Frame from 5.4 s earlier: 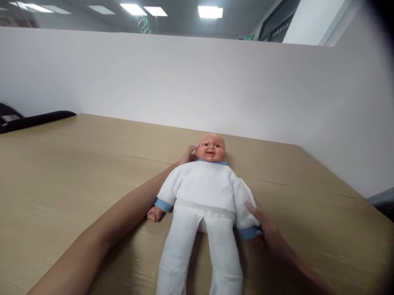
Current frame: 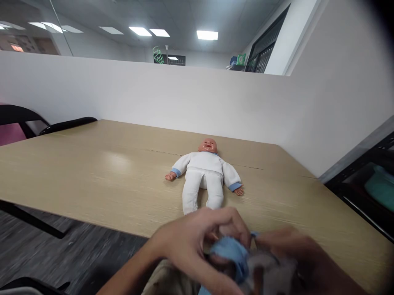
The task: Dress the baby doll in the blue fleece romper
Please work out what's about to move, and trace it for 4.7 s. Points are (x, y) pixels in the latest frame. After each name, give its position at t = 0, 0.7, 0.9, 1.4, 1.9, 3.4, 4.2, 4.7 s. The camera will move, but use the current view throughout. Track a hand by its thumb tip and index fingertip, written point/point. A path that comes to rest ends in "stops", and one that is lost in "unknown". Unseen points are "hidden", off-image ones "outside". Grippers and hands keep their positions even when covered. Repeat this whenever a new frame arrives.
blue fleece romper: (246, 266) (219, 189) (216, 173) (211, 175) (212, 175) (208, 206) (207, 188) (203, 211)
left hand: outside/(237, 255) (220, 169)/(220, 163) (215, 159)/(218, 154) (204, 168)/(204, 167) (194, 174)/(203, 171) (201, 196)/(199, 196) (197, 181)/(197, 176) (188, 203)/(190, 198)
right hand: outside/(259, 269) (244, 179)/(231, 171) (231, 169)/(220, 159) (212, 173)/(207, 168) (217, 179)/(205, 168) (211, 203)/(207, 190) (209, 180)/(209, 178) (203, 202)/(197, 195)

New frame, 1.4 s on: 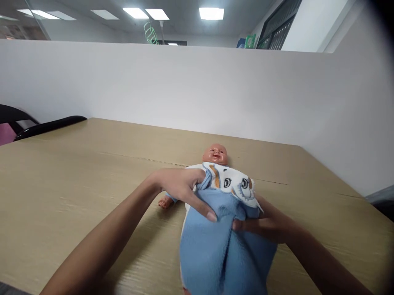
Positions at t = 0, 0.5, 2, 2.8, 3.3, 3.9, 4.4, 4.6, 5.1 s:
baby doll in white outfit: (211, 168) (211, 168) (211, 168) (211, 168) (211, 168) (211, 168) (213, 181) stops
blue fleece romper: (228, 229) (229, 233) (222, 284) (220, 239) (212, 279) (214, 268) (217, 239) (219, 245) (224, 256)
left hand: (216, 224)/(214, 209) (198, 242)/(213, 222) (210, 270)/(207, 254) (202, 225)/(202, 213) (189, 261)/(192, 245) (188, 251)/(188, 228) (192, 225)/(197, 205) (192, 233)/(193, 203) (226, 238)/(224, 220)
right hand: (229, 226)/(218, 202) (239, 243)/(214, 203) (227, 273)/(219, 241) (221, 225)/(221, 221) (212, 264)/(203, 248) (211, 260)/(207, 226) (217, 241)/(214, 221) (229, 228)/(226, 218) (240, 248)/(223, 226)

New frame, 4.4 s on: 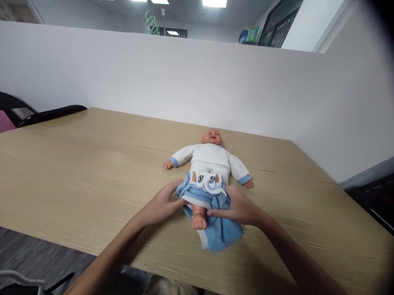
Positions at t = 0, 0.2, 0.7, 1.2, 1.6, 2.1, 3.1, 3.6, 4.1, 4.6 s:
blue fleece romper: (211, 207) (212, 211) (215, 217) (218, 215) (218, 215) (220, 214) (223, 207) (221, 205) (224, 210) (227, 215)
left hand: (191, 195)/(195, 182) (191, 201)/(192, 181) (217, 203)/(217, 192) (221, 201)/(220, 200) (222, 203)/(223, 205) (221, 210)/(225, 212) (207, 219)/(227, 212) (213, 215)/(230, 204) (209, 210)/(224, 202) (226, 211)/(229, 207)
right hand: (211, 209)/(209, 196) (221, 199)/(219, 194) (229, 212)/(217, 200) (237, 215)/(219, 189) (237, 230)/(223, 218) (234, 233)/(218, 213) (250, 206)/(239, 211) (235, 204)/(224, 192) (248, 224)/(223, 200) (235, 215)/(237, 224)

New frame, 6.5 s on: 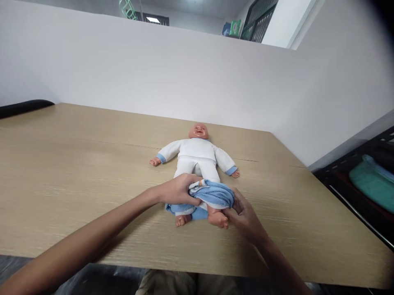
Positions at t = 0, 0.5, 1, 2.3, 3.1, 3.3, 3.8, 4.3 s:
baby doll in white outfit: (197, 159) (197, 159) (197, 159) (196, 166) stops
blue fleece romper: (206, 199) (200, 200) (197, 191) (196, 186) (195, 188) (194, 187) (196, 185) (195, 189)
left hand: (200, 205)/(201, 194) (182, 198)/(186, 186) (183, 175)/(184, 177) unknown
right hand: (220, 205)/(220, 192) (223, 193)/(220, 192) (216, 174)/(212, 174) (216, 162)/(210, 164) (216, 168)/(216, 169) (213, 165)/(212, 166) (215, 166)/(211, 165) (215, 175)/(211, 170)

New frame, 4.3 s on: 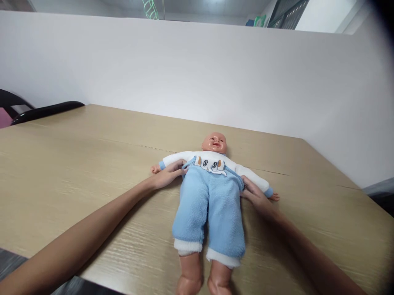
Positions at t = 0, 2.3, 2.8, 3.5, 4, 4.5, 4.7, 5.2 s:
left hand: (191, 170)/(191, 172) (190, 160)/(189, 167) (192, 164)/(191, 168) (188, 159)/(188, 161) (187, 163)/(187, 164) (183, 170)/(185, 164) (177, 164)/(179, 161) (181, 152)/(181, 157)

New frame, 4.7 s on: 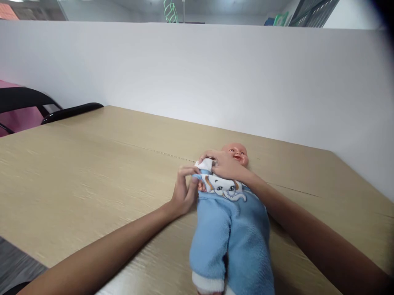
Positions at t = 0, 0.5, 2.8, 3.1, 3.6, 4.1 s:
left hand: (195, 179)/(196, 174) (198, 164)/(196, 168) (216, 163)/(215, 168) (213, 172)/(213, 165) (210, 177)/(209, 166) (205, 172)/(204, 161)
right hand: (209, 167)/(199, 164) (205, 176)/(208, 174) (222, 166)/(228, 168) (230, 168)/(235, 173) (249, 185)/(256, 195) (275, 216)/(281, 198)

